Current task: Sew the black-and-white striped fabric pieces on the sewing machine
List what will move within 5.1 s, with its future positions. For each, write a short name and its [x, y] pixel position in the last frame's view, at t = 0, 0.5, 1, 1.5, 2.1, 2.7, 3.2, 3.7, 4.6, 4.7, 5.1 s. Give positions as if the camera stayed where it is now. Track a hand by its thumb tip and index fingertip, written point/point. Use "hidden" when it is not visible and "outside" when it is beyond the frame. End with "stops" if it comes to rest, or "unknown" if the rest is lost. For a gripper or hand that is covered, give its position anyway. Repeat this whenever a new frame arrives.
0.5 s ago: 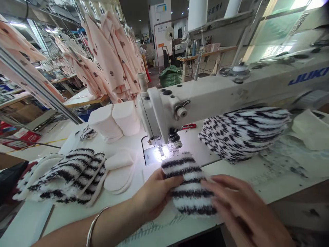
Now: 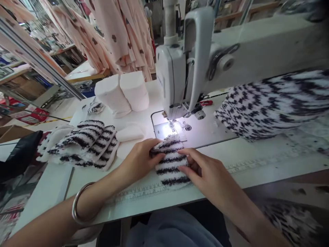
black-and-white striped fleece piece: [172, 163] [170, 165] [165, 166] [173, 168] [170, 154] [167, 148] [167, 146] [167, 142] [161, 134] stops
left hand: [164, 153]/[163, 150] [166, 144]/[163, 142] [164, 137]/[161, 140] [169, 150]/[180, 139] [164, 140]/[173, 131] [163, 155]/[165, 157] [167, 154]/[177, 149] [164, 144]/[173, 138] [160, 136]/[165, 135] [159, 136]/[162, 136] [156, 135]/[162, 137]
right hand: [182, 165]/[177, 155] [181, 164]/[175, 153] [189, 163]/[175, 148] [191, 158]/[177, 145] [185, 143]/[171, 133] [191, 149]/[179, 152] [196, 174]/[176, 157] [184, 161]/[170, 150] [195, 136]/[175, 133] [191, 141]/[173, 133] [188, 149]/[170, 136]

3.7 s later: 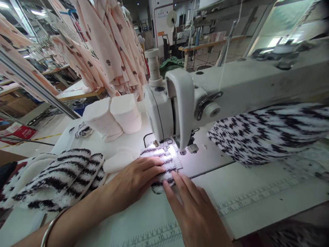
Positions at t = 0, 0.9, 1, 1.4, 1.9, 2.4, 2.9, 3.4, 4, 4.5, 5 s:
black-and-white striped fleece piece: [162, 168] [155, 158] [156, 159] [155, 162] [153, 169] [166, 168] [160, 164] [158, 165] [156, 157] [150, 144] [148, 142]
left hand: [158, 178]/[168, 169] [153, 166]/[159, 163] [153, 166]/[156, 165] [149, 166]/[156, 167] [152, 169]/[160, 167] [161, 176]/[164, 166] [160, 181]/[165, 182] [159, 196]/[169, 186] [161, 186]/[172, 171] [157, 161]/[166, 158] [153, 161]/[157, 160]
right hand: [182, 200]/[165, 183] [191, 165]/[170, 160] [188, 172]/[168, 161] [184, 182]/[165, 166] [180, 183]/[162, 165] [195, 169]/[168, 162] [213, 196]/[184, 176] [192, 203]/[169, 181] [190, 184]/[171, 169] [189, 171]/[169, 157] [201, 182]/[176, 164]

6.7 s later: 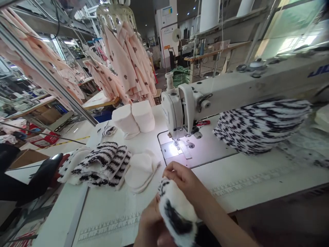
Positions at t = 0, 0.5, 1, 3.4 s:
black-and-white striped fleece piece: [176, 211] [184, 200] [167, 178] hidden
left hand: [166, 197]/[176, 197] [166, 186]/[177, 178] [158, 176]/[169, 167] [156, 163]/[162, 150]
right hand: [171, 167]/[173, 176] [163, 165]/[165, 166] [183, 165]/[173, 166] unknown

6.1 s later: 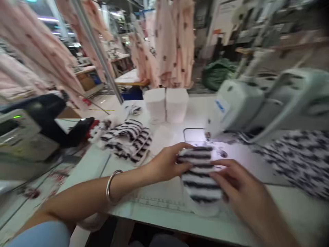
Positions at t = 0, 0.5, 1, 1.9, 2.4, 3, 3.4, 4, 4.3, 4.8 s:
black-and-white striped fleece piece: [199, 175] [195, 185] [196, 188] [196, 188] [200, 181] [202, 178] [198, 169] [200, 169] [197, 164] [194, 153]
left hand: [194, 169]/[197, 153] [199, 173]/[199, 162] [200, 162]/[195, 161] [199, 158]/[201, 152] [200, 167]/[214, 158] [203, 163]/[216, 159] [199, 178]/[201, 182] [208, 182]/[224, 181] [204, 175]/[219, 174] [203, 155]/[212, 156]
right hand: [213, 174]/[211, 170] [213, 184]/[208, 175] [218, 187]/[208, 171] [226, 187]/[216, 169] [227, 174]/[209, 158] [230, 175]/[212, 157] [229, 181]/[215, 180] [238, 216]/[216, 188] [234, 207]/[212, 182] [225, 180]/[206, 162]

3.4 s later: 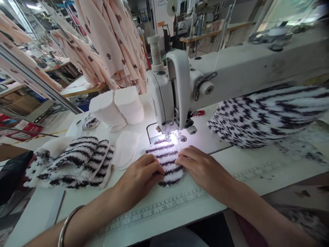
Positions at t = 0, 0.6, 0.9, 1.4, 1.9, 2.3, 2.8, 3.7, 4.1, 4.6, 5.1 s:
black-and-white striped fleece piece: [166, 162] [166, 161] [163, 156] [160, 145] [158, 144] [162, 144] [164, 146] [166, 151] [162, 149] [159, 149] [162, 148]
left hand: [161, 174]/[164, 177] [167, 175]/[179, 168] [164, 170]/[176, 163] [160, 150]/[169, 146] [160, 150]/[164, 143] [158, 145]/[163, 145] [158, 151]/[161, 148] [164, 155]/[168, 148] [166, 166]/[168, 161] [157, 167]/[160, 167] [166, 172]/[174, 165]
right hand: [186, 163]/[176, 168] [195, 194]/[176, 176] [191, 188]/[174, 171] [182, 165]/[166, 154] [190, 149]/[171, 145] [181, 166]/[164, 150] [188, 156]/[169, 149] [189, 147]/[171, 148] [212, 173]/[183, 154] [211, 174]/[185, 160] [191, 177]/[173, 162]

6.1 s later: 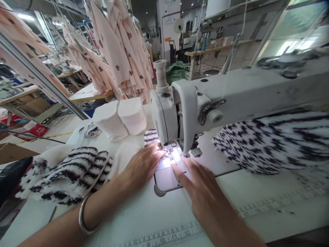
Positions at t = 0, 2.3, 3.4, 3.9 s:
black-and-white striped fleece piece: [153, 143] [155, 229] [73, 187] [40, 170]
left hand: [160, 159]/[164, 155] [132, 239]/[155, 236] unknown
right hand: [197, 183]/[174, 165] [143, 199]/[152, 213] unknown

